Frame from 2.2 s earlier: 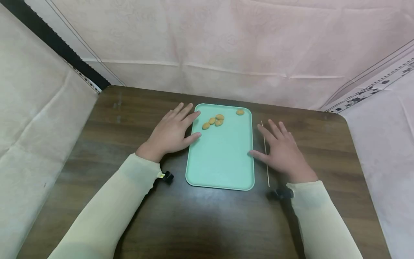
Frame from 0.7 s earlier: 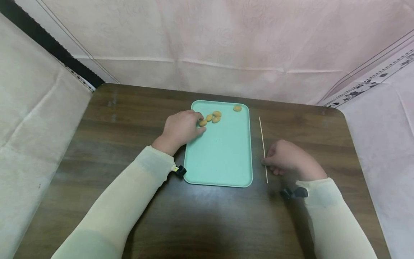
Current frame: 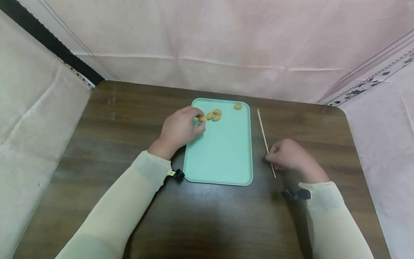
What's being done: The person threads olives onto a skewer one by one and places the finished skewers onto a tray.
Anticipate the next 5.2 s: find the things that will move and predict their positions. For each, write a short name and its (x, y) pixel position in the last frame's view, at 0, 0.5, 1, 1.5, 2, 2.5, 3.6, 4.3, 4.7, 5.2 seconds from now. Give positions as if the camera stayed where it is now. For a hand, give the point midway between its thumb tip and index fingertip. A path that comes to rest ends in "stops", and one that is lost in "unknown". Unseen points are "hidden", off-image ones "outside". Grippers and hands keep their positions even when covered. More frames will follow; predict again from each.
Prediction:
wooden skewer: (266, 143) (255, 125) (233, 137) (233, 133) (229, 133) (228, 133) (222, 129) (219, 124) stops
yellow-green olive: (202, 119) (206, 112) (203, 113) (201, 111) (198, 111) (196, 111) (203, 115) (218, 125) (227, 134) (231, 135)
left hand: (202, 121) (206, 112) (204, 112) (199, 110) (197, 110) (195, 111) (201, 116) (217, 127) (227, 135) (230, 137)
right hand: (269, 160) (266, 145) (254, 151) (253, 148) (248, 148) (245, 147) (236, 144) (234, 139) stops

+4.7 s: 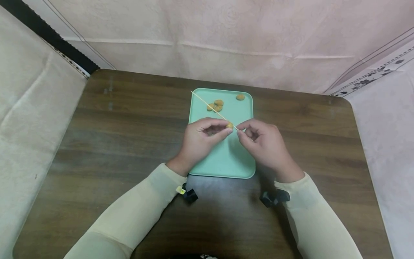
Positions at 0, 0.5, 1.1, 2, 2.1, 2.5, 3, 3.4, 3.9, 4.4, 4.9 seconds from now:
wooden skewer: (221, 116) (220, 116) (234, 102) (233, 108) (234, 106) (234, 109) (233, 116) (232, 119) (232, 120) (231, 120) (226, 121)
yellow-green olive: (230, 126) (233, 128) (250, 115) (249, 120) (250, 119) (250, 121) (250, 128) (250, 131) (250, 132) (249, 133) (241, 136)
yellow-green olive: (210, 107) (210, 107) (210, 107) (210, 104) (210, 101) (208, 100) (202, 101) (200, 99) stops
left hand: (229, 128) (233, 129) (214, 105) (211, 103) (210, 99) (207, 98) (201, 98) (198, 97) stops
right hand: (236, 131) (237, 130) (252, 119) (251, 123) (252, 121) (253, 124) (253, 131) (253, 133) (253, 134) (252, 136) (246, 139)

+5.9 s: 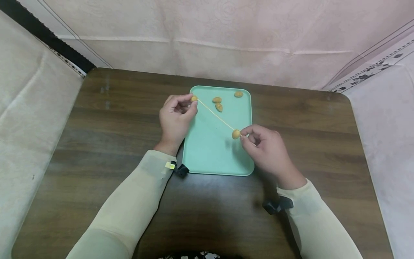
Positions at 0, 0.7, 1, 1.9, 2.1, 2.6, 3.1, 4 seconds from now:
wooden skewer: (221, 120) (220, 115) (222, 114) (221, 114) (221, 115) (225, 117) (236, 109) (239, 110)
yellow-green olive: (236, 134) (234, 131) (235, 130) (236, 129) (236, 129) (239, 126) (252, 120) (255, 122)
yellow-green olive: (194, 99) (212, 109) (218, 114) (228, 124) (228, 124) (231, 122) (244, 116) (247, 117)
left hand: (194, 100) (211, 111) (218, 115) (228, 125) (228, 125) (224, 116) (215, 109) (219, 110)
right hand: (240, 136) (238, 134) (239, 133) (239, 133) (240, 132) (244, 128) (255, 123) (258, 125)

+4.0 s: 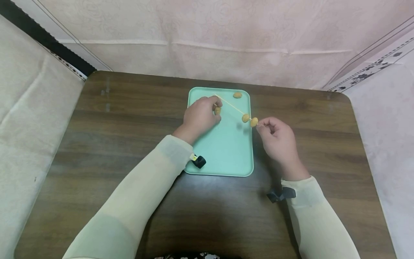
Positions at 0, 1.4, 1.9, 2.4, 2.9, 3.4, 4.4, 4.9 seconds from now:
wooden skewer: (238, 111) (231, 115) (229, 117) (229, 117) (226, 118) stops
yellow-green olive: (254, 122) (248, 127) (247, 129) (247, 129) (242, 130) (240, 130) stops
yellow-green olive: (246, 118) (240, 123) (239, 124) (238, 125) (233, 125) (231, 125) stops
yellow-green olive: (217, 110) (201, 99) (198, 97) (200, 98) (201, 98) (207, 103) (220, 115) (222, 118)
left hand: (218, 111) (199, 96) (196, 95) (199, 98) (200, 99) (207, 104) (220, 116) (222, 120)
right hand: (257, 125) (252, 129) (251, 130) (250, 130) (246, 132) (244, 131) stops

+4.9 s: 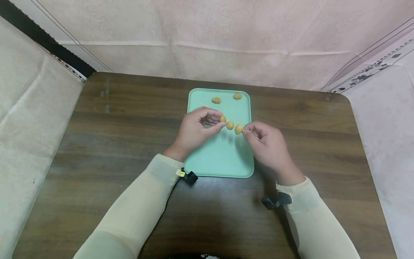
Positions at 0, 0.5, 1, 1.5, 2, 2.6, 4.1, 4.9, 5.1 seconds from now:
wooden skewer: (223, 119) (226, 115) (241, 107) (242, 107) (242, 107) (238, 114) (231, 119) (226, 117) (225, 117)
yellow-green olive: (239, 129) (241, 126) (257, 119) (258, 118) (259, 119) (257, 126) (249, 131) (245, 130) (243, 129)
yellow-green olive: (230, 125) (232, 122) (249, 114) (250, 114) (250, 116) (248, 122) (240, 127) (235, 125) (234, 125)
yellow-green olive: (223, 119) (225, 116) (242, 108) (243, 108) (244, 109) (239, 116) (232, 120) (228, 119) (226, 118)
yellow-green olive: (216, 100) (216, 100) (216, 100) (219, 100) (214, 96) (207, 97) (202, 99) (215, 111) (217, 112)
left hand: (222, 121) (225, 117) (216, 102) (218, 101) (214, 95) (204, 94) (201, 100) (215, 112) (217, 113)
right hand: (242, 132) (244, 129) (259, 123) (260, 123) (260, 124) (258, 130) (251, 135) (246, 134) (245, 134)

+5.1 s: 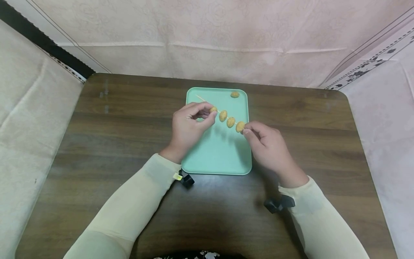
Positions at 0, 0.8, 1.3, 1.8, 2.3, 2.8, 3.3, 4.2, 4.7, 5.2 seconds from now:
wooden skewer: (222, 115) (235, 109) (251, 99) (253, 101) (246, 107) (237, 116) (231, 121) (230, 121) (230, 122) (224, 117)
yellow-green olive: (240, 127) (252, 120) (267, 112) (269, 114) (263, 120) (254, 128) (249, 132) (248, 132) (248, 133) (240, 129)
yellow-green olive: (231, 122) (243, 116) (258, 107) (260, 109) (254, 115) (245, 123) (240, 128) (239, 128) (238, 128) (231, 124)
yellow-green olive: (223, 116) (236, 110) (251, 99) (254, 102) (247, 108) (238, 117) (232, 122) (231, 121) (231, 123) (225, 118)
yellow-green olive: (213, 109) (228, 105) (245, 95) (246, 98) (239, 105) (230, 114) (224, 119) (223, 118) (223, 119) (218, 114)
yellow-green olive: (235, 94) (235, 94) (235, 94) (235, 95) (222, 103) (206, 105) (199, 103) (200, 101) (201, 103) hidden
left hand: (214, 111) (226, 105) (234, 97) (233, 98) (220, 102) (206, 103) (199, 101) (199, 102) (200, 104) unknown
right hand: (242, 131) (254, 124) (267, 117) (269, 119) (264, 124) (256, 131) (251, 135) (250, 136) (250, 136) (243, 133)

